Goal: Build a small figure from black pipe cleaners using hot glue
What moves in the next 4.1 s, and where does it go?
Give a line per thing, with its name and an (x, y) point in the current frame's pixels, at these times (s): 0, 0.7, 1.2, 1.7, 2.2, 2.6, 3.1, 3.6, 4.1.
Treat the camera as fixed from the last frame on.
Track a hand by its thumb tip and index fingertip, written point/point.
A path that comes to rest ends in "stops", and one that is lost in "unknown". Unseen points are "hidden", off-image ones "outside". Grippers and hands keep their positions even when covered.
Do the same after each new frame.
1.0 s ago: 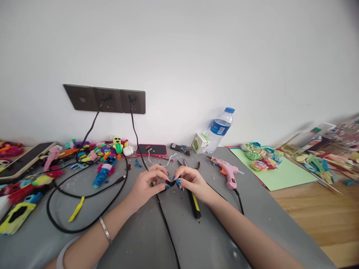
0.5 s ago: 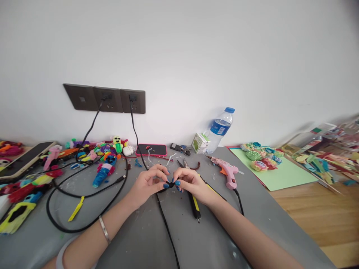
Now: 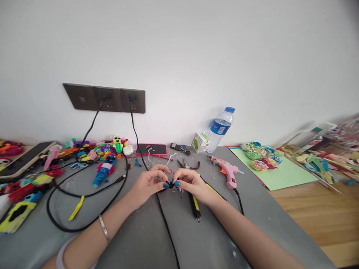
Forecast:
black pipe cleaner piece: (171, 185) (169, 185) (170, 185) (169, 184) (170, 184) (173, 188) (174, 194) (174, 198) (175, 197)
left hand: (169, 183)/(167, 185) (169, 181)/(167, 183) (170, 182)/(168, 186) (168, 178)/(165, 184) (169, 181)/(167, 185) (173, 186)/(171, 190) (175, 191)/(172, 195) (176, 196)/(172, 200) (173, 193)/(173, 193)
right hand: (174, 182)/(173, 184) (175, 183)/(173, 185) (175, 184)/(173, 185) (177, 182)/(178, 182) (177, 181)/(177, 182) (177, 183)/(178, 183) (177, 187)/(179, 187) (177, 192)/(181, 192) (179, 189)/(181, 190)

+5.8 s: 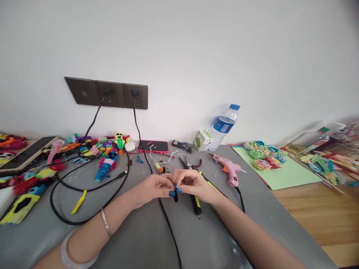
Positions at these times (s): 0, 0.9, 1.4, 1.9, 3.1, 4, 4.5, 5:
black pipe cleaner piece: (176, 197) (173, 174) stops
left hand: (178, 193)/(173, 198) (172, 181)/(172, 172) (169, 180)/(172, 175) (168, 181)/(172, 176) (167, 177)/(172, 176) (167, 176)/(171, 175) stops
right hand: (176, 189)/(178, 190) (179, 173)/(181, 175) (177, 174)/(179, 175) (177, 174)/(179, 176) (173, 177)/(176, 178) (172, 179)/(174, 177) (177, 176)/(176, 177) (179, 175)/(178, 179)

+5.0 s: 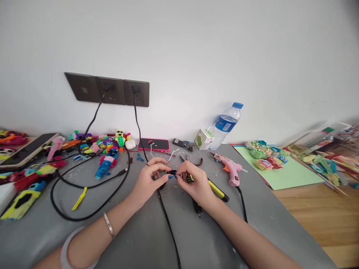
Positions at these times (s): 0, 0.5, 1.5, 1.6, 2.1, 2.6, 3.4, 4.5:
left hand: (168, 175)/(171, 172) (166, 173)/(171, 173) (166, 174)/(171, 174) (165, 174)/(171, 174) (166, 173)/(170, 174) (168, 173)/(170, 169) (168, 176)/(171, 174) (168, 169)/(161, 175)

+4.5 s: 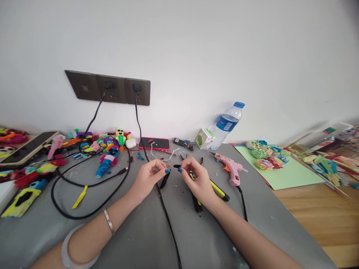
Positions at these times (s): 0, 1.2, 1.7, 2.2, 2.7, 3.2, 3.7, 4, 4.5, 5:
black pipe cleaner piece: (177, 166) (175, 170) (173, 173) (173, 173) (173, 174) (172, 173) stops
left hand: (168, 169)/(161, 174) (174, 180)/(174, 172) (169, 174)/(171, 173) (168, 173)/(171, 175) (169, 174)/(171, 176) (169, 174)/(171, 172) (167, 174)/(171, 175) (168, 175)/(171, 170) (169, 173)/(170, 174) (171, 172)/(169, 173)
right hand: (182, 169)/(182, 171) (180, 171)/(180, 175) (177, 175)/(177, 178) (177, 177)/(177, 179) (178, 177)/(177, 176) (178, 175)/(176, 176) (177, 175)/(175, 175) (179, 172)/(176, 174) stops

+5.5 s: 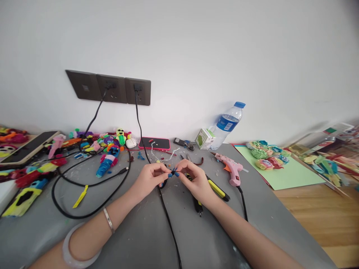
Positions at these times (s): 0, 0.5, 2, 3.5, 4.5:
black pipe cleaner piece: (173, 172) (174, 172) (174, 171) (174, 175) (169, 165)
left hand: (174, 174)/(170, 176) (172, 176)/(171, 174) (169, 173)/(171, 172) (169, 176)/(172, 177) (166, 169)/(164, 170)
right hand: (177, 171)/(177, 173) (177, 170)/(182, 173) (177, 170)/(179, 172) (178, 171)/(178, 173) (228, 165)/(242, 175)

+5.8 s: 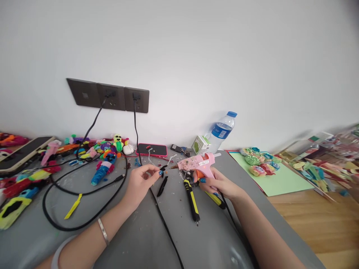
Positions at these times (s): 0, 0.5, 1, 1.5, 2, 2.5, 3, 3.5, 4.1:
right hand: (202, 183)/(194, 182) (200, 184)/(191, 183) (200, 185)/(193, 184) (199, 184)/(195, 184) (197, 180)/(197, 185) (198, 179)/(198, 185) (197, 179)/(202, 186) (197, 179)/(201, 186) (199, 178)/(196, 185)

